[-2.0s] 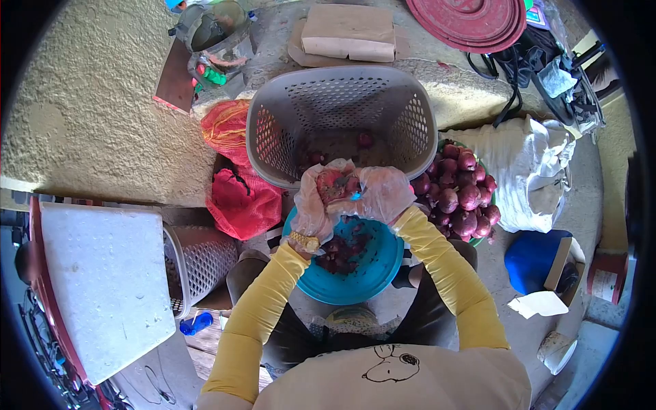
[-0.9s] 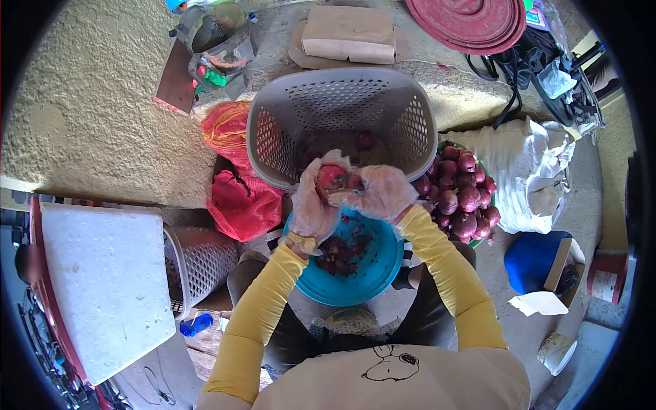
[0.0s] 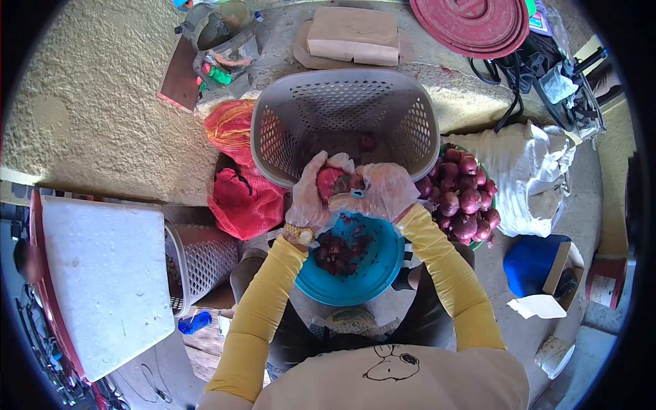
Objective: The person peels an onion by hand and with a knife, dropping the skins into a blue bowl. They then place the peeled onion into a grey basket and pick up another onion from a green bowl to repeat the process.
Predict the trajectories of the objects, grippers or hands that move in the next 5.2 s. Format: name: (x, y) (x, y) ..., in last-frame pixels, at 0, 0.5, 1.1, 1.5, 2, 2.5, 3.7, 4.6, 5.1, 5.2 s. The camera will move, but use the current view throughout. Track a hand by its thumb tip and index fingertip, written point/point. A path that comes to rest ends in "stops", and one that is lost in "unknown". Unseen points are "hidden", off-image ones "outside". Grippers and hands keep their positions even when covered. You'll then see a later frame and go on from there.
left hand: (320, 154)/(338, 159) (306, 152)/(331, 150) (313, 156)/(332, 156) (307, 159)/(332, 156) (317, 158)/(341, 157) (307, 153)/(335, 152) (297, 163)/(324, 156) (290, 165)/(319, 157) (313, 158)/(339, 155) (307, 158)/(334, 155)
right hand: (336, 205)/(361, 182) (335, 192)/(352, 185) (331, 186)/(346, 189) (323, 197)/(345, 180) (329, 200)/(350, 175) (330, 181)/(346, 185) (327, 181)/(329, 198) (326, 183)/(323, 196) (330, 201)/(348, 168) (325, 200)/(344, 171)

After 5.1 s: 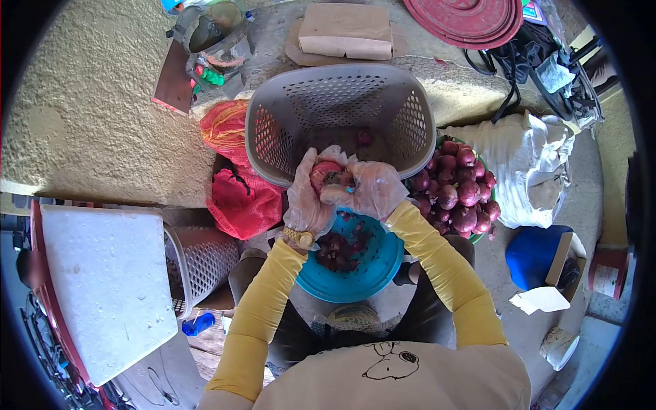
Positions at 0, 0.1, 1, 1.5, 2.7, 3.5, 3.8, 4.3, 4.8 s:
red onion: (326, 177) (323, 175) (318, 177) (314, 180) (305, 165) (329, 182) (333, 184) (335, 189) (337, 182)
red utility knife: (351, 184) (348, 183) (345, 180) (343, 185) (353, 195) (361, 178) (361, 185) (360, 189) (364, 179)
left hand: (307, 156)/(332, 151) (301, 155)/(328, 152) (299, 159)/(320, 152) (289, 162)/(314, 156) (279, 147)/(305, 141) (309, 151)/(335, 161) (312, 154)/(335, 165) (319, 156)/(336, 166) (323, 154)/(353, 166)
right hand: (325, 198)/(343, 164) (320, 197)/(339, 167) (319, 179)/(338, 192) (319, 181)/(328, 195) (335, 230)/(346, 202) (341, 206)/(360, 169) (340, 210)/(357, 169) (344, 220)/(359, 178) (348, 208)/(360, 167)

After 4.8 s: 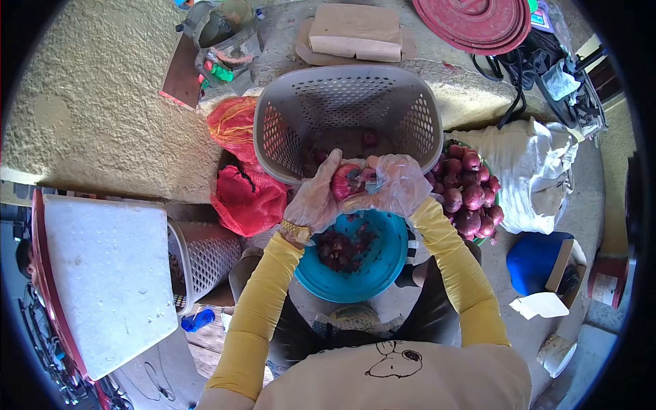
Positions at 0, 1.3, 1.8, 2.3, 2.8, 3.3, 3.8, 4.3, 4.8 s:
red onion: (346, 181) (346, 192) (345, 195) (346, 195) (345, 191) (348, 178) (341, 179) (346, 179) (333, 181)
red utility knife: (372, 179) (368, 191) (366, 193) (365, 193) (365, 192) (374, 180) (364, 182) (369, 178) (355, 185)
left hand: (333, 153)/(362, 165) (340, 164)/(357, 174) (346, 171)/(354, 181) (362, 205)/(352, 178) (366, 209)/(350, 175) (334, 153)/(361, 158) (340, 172)/(343, 163) (329, 156)/(346, 151) (316, 157)/(332, 160)
right hand: (356, 207)/(369, 167) (353, 214)/(375, 180) (348, 221)/(372, 185) (346, 220)/(368, 188) (341, 217)/(354, 180) (346, 206)/(357, 172) (337, 205)/(364, 178) (345, 199)/(363, 177) (330, 202)/(354, 186)

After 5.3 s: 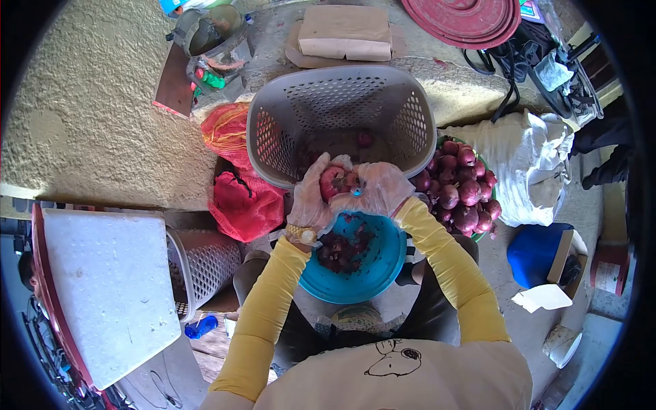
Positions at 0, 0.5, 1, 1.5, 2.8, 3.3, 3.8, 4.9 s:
red onion: (334, 183) (325, 181) (329, 185) (330, 182) (310, 174) (320, 172) (302, 166) (302, 165)
red utility knife: (357, 186) (348, 187) (353, 187) (358, 183) (367, 214) (364, 169) (371, 171) (369, 165)
left hand: (324, 162)/(343, 161) (304, 163)/(321, 161) (313, 162)/(332, 161) (310, 154)/(334, 157) (286, 150)/(310, 150) (296, 151)/(317, 149) (278, 147)/(312, 144) (280, 152)/(311, 146)
right hand: (335, 205)/(358, 184) (324, 204)/(343, 187) (331, 210)/(353, 186) (336, 204)/(352, 183) (345, 244)/(358, 218) (345, 178)/(360, 169) (365, 156)/(355, 149) (362, 148)/(351, 138)

